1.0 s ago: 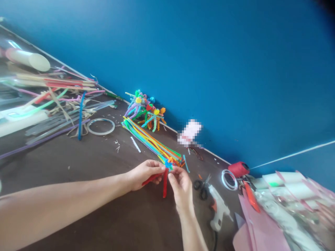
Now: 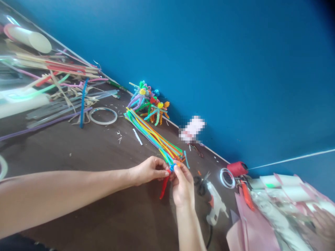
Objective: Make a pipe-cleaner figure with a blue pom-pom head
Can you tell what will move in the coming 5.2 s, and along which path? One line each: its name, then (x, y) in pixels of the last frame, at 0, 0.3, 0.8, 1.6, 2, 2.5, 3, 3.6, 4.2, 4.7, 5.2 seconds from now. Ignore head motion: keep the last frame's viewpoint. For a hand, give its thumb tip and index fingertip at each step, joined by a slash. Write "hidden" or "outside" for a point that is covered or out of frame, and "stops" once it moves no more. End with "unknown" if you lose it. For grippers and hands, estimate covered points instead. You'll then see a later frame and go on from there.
red pipe-cleaner figure with blue head: (169, 176) (171, 172) (171, 171) (162, 155) (161, 151) (161, 150) (163, 151) (158, 145) (158, 146) (157, 163) (161, 155)
bundle of multicolored pipe cleaners: (154, 137) (154, 137) (154, 137) (154, 137) (154, 137) (154, 137) (154, 137) (156, 139) (159, 146) (217, 111) (170, 148)
left hand: (171, 174)/(169, 175) (171, 163)/(170, 178) (172, 172)/(172, 181) (166, 156)/(167, 161) (162, 160)/(168, 154) (165, 152)/(169, 154) (167, 154)/(172, 151) (163, 148)/(166, 146) (161, 152)/(164, 154) (161, 170)/(165, 170) (165, 160)/(167, 161)
right hand: (176, 166)/(175, 162) (179, 164)/(179, 160) (181, 165)/(178, 159) (165, 171)/(162, 177) (180, 163)/(177, 160) (180, 163)/(177, 164) (178, 165)/(175, 164) (178, 168)/(175, 169) (166, 174)/(164, 166) (198, 179)/(199, 170) (186, 170)/(190, 159)

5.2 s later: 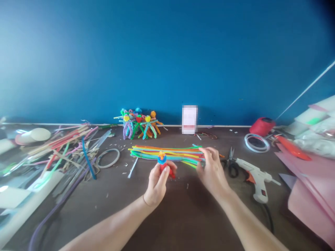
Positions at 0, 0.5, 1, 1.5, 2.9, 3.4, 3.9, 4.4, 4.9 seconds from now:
red pipe-cleaner figure with blue head: (163, 165) (170, 163) (167, 160) (166, 159) (170, 154) (165, 156) (173, 151) (173, 171) (174, 172)
bundle of multicolored pipe cleaners: (167, 154) (165, 155) (165, 154) (155, 151) stops
green pipe cleaner: hidden hidden hidden (188, 152) (183, 158) (203, 152) (264, 158) (216, 178) (215, 180)
left hand: (169, 167)/(173, 167) (174, 166)/(178, 163) (170, 161)/(176, 157) (168, 157)/(174, 155) (175, 159)/(176, 155) (169, 161)/(167, 160) (179, 152)/(180, 149) (174, 168)/(174, 167) (173, 167)/(174, 170)
right hand: (200, 162)/(198, 150) (191, 167)/(190, 166) (195, 163)/(192, 161) (208, 154)/(206, 151) (198, 164)/(197, 164) (244, 143)/(239, 146) (280, 155)/(266, 147) (186, 173)/(179, 172) (185, 171)/(182, 170)

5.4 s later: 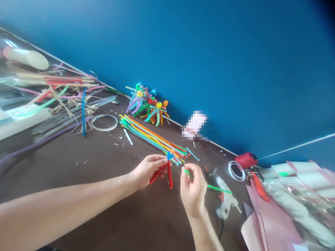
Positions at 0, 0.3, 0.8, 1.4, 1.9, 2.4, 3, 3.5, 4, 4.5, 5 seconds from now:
green pipe cleaner: (208, 186) (199, 190) (202, 192) (201, 190) (201, 191) (201, 189) (200, 187) (204, 187) stops
left hand: (169, 160)/(169, 163) (167, 157)/(166, 160) (170, 162)/(169, 165) (171, 165)/(170, 166) (171, 165)/(169, 166) (170, 164)/(167, 166) (169, 166)/(167, 167) (171, 166)/(166, 168) stops
right hand: (184, 170)/(182, 166) (177, 172)/(174, 170) (178, 168)/(174, 168) (176, 170)/(172, 170) (177, 169)/(172, 168) (176, 170)/(171, 168) (176, 169)/(171, 168) (179, 169)/(174, 169) (180, 170)/(175, 171) stops

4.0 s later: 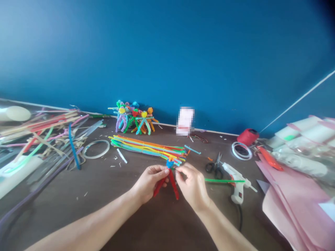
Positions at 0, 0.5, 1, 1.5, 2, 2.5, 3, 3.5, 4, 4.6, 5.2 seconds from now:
red pipe-cleaner figure with blue head: (170, 172) (169, 172) (170, 173) (169, 173) (168, 172) (168, 170) (167, 171) (166, 171) (164, 168) stops
green pipe cleaner: (209, 181) (208, 179) (208, 180) (206, 181) (204, 183) (204, 183) (203, 185) (203, 186) (203, 185) (200, 185) (202, 201)
left hand: (170, 171)/(170, 173) (171, 172)/(169, 173) (170, 172)/(169, 172) (169, 171)/(166, 173) (169, 170)/(165, 172) (168, 169)/(165, 171) (168, 170)/(166, 169) (167, 169)/(165, 168) (165, 166)/(162, 169) stops
right hand: (179, 171)/(175, 174) (179, 172)/(174, 176) (179, 172)/(175, 176) (177, 173)/(172, 174) (174, 171)/(174, 177) (175, 170)/(174, 175) (175, 171)/(173, 174) (173, 171)/(174, 166) (174, 173)/(172, 169) (172, 176)/(168, 171) (171, 177)/(166, 170)

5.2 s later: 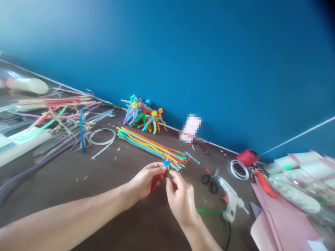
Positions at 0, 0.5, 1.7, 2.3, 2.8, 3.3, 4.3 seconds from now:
green pipe cleaner: (198, 210) (199, 214) (208, 221) (209, 222) (208, 221) (208, 221) (210, 224)

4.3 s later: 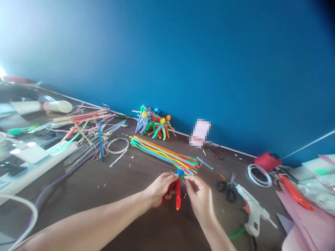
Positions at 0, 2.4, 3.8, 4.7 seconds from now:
red pipe-cleaner figure with blue head: (178, 181) (183, 178) (182, 186) (180, 182)
green pipe cleaner: (230, 236) hidden (200, 229) (187, 190)
left hand: (179, 174)/(179, 184) (184, 182)/(181, 186) (185, 183)/(181, 190) (184, 177)/(179, 182)
right hand: (187, 182)/(184, 179) (184, 183)/(184, 183) (186, 185)/(185, 188) (187, 189)/(182, 180)

